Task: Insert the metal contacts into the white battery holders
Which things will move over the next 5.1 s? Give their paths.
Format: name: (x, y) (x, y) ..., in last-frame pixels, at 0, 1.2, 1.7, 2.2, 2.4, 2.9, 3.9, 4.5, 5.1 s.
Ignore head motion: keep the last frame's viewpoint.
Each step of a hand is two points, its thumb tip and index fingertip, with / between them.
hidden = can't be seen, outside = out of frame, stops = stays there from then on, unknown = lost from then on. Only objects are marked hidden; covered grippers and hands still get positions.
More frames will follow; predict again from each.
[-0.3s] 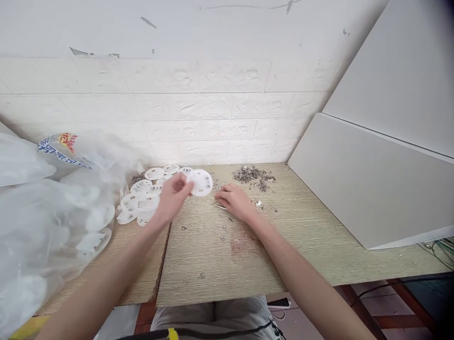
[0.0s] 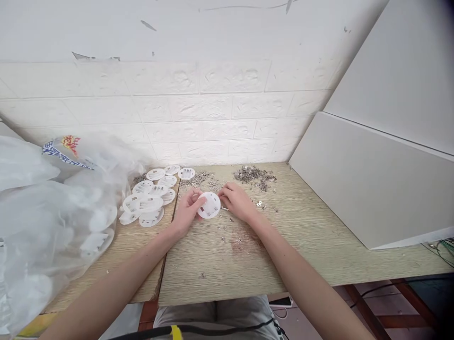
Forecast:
white round battery holder: (187, 173) (187, 173) (187, 173) (187, 173) (187, 173) (186, 172) (177, 170) (170, 171) (176, 170)
white round battery holder: (172, 169) (170, 170) (175, 171) (180, 171) (184, 171) (184, 169) (175, 168) (169, 168) (176, 168)
right hand: (221, 196)/(219, 198) (181, 172)/(177, 173) unknown

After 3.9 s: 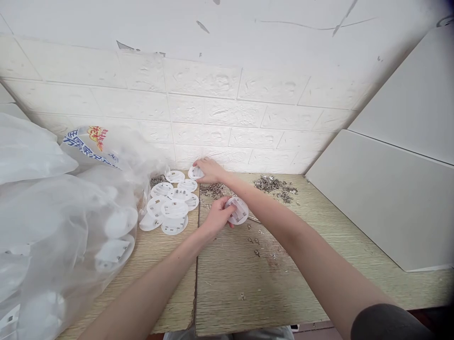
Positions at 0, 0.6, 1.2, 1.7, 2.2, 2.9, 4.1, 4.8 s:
white round battery holder: (238, 211) (239, 211) (236, 219) (236, 222) (234, 223) (228, 201) (231, 209) (233, 211)
white round battery holder: (175, 177) (175, 177) (175, 177) (173, 180) (162, 188) stops
metal tweezers: (254, 220) (254, 220) hidden hidden hidden hidden (299, 214) (299, 213)
thin wooden stick: hidden hidden hidden hidden hidden (243, 205) (283, 200) (277, 208)
left hand: (238, 207)/(239, 207) (238, 207)/(240, 207) (236, 211)/(238, 211) (236, 216)/(238, 213) (234, 212)/(236, 211) (230, 195)/(227, 198) (236, 203)/(232, 206) (238, 205)/(236, 209)
right hand: (196, 180)/(194, 167) (195, 179)/(195, 184) (184, 180)/(179, 182) (178, 186)/(182, 188) (171, 189)/(173, 193) (241, 205)/(236, 206) (288, 204)/(293, 206) (280, 222)/(281, 220)

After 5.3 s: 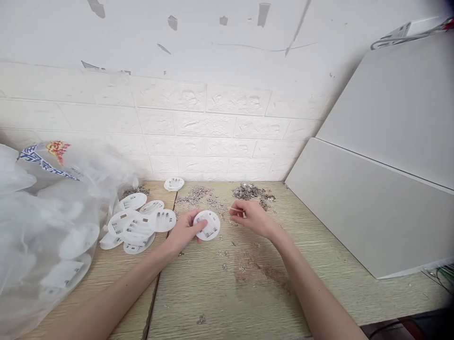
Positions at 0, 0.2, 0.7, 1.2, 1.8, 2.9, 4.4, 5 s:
thin wooden stick: (235, 210) (226, 211) (222, 211) (227, 208) (221, 212) (219, 215) stops
small metal contact: (230, 213) (219, 214) (213, 215) (216, 212) (214, 214) (212, 219) stops
right hand: (232, 216)/(234, 217) (220, 215)/(216, 215) (214, 216)/(211, 214) (219, 213)/(215, 211) (215, 215)/(215, 217) (214, 219)/(215, 222) (209, 220)/(216, 224) (212, 217)/(216, 223)

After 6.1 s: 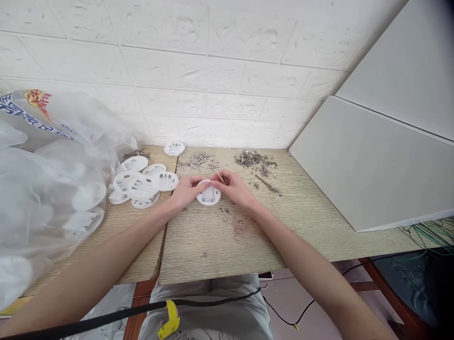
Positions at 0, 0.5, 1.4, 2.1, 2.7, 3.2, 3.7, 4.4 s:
white round battery holder: (209, 193) (207, 189) (201, 182) (201, 183) (202, 186) (202, 188) (205, 182) (210, 189)
left hand: (216, 181)/(215, 184) (209, 176)/(209, 184) (206, 180)/(207, 181) (206, 180)/(207, 183) (203, 183)/(208, 187) (205, 185)/(209, 190) (207, 183)/(207, 181) (216, 184)/(216, 179)
right hand: (211, 182)/(211, 182) (214, 175)/(218, 181) (211, 178)/(214, 182) (211, 180)/(215, 183) (212, 184)/(217, 189) (212, 187)/(214, 192) (214, 179)/(219, 181) (215, 181)/(215, 183)

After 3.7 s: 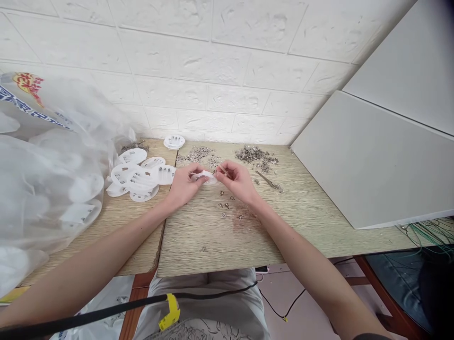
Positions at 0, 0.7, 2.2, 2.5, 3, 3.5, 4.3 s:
white round battery holder: (205, 177) (210, 183) (208, 189) (209, 189) (209, 188) (210, 188) (209, 184)
left hand: (208, 177)/(207, 176) (216, 179)/(216, 174) (213, 175)/(212, 180) (213, 174)/(215, 178) (213, 171)/(216, 174) (214, 175)/(215, 178) (211, 174)/(211, 175)

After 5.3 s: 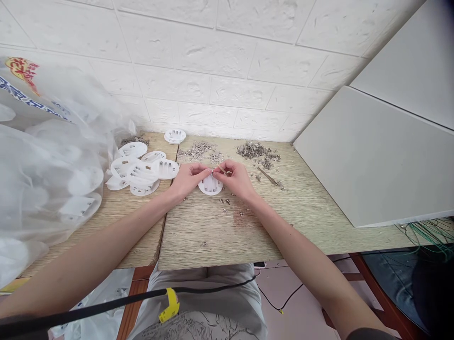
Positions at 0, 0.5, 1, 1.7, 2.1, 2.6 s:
white round battery holder: (210, 184) (210, 185) (210, 185) (215, 170) (212, 167) (212, 169)
thin wooden stick: (221, 169) (222, 168) (225, 167) (226, 178) (230, 165) (224, 171)
left hand: (215, 170)/(214, 172) (216, 172)/(214, 174) (216, 176)/(214, 174) (217, 168)/(222, 163) (212, 162)/(216, 162) (213, 163)/(214, 165)
right hand: (214, 173)/(217, 175) (210, 176)/(217, 172) (211, 177)/(218, 171) (218, 165)/(228, 164) (226, 156)/(221, 160) (220, 171)/(215, 172)

